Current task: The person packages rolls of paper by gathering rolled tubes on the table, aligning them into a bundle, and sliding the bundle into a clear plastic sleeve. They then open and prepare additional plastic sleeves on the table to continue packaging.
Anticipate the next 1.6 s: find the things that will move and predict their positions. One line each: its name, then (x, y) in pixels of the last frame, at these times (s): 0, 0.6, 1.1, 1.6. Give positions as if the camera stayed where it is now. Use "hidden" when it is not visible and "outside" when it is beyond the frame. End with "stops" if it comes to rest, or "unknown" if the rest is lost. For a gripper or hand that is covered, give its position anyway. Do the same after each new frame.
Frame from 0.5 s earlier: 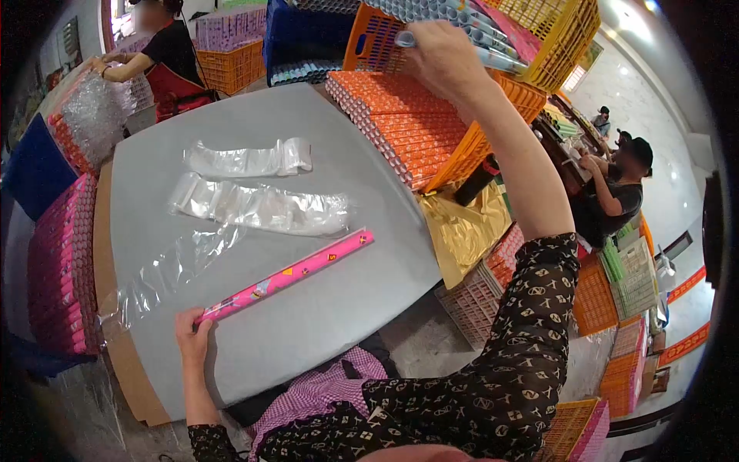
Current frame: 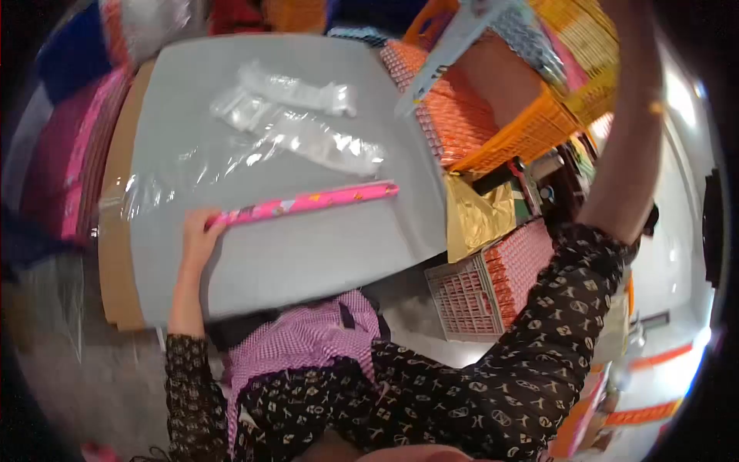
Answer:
light blue patterned paper roll: (446, 49) (326, 216) (300, 210) (297, 210)

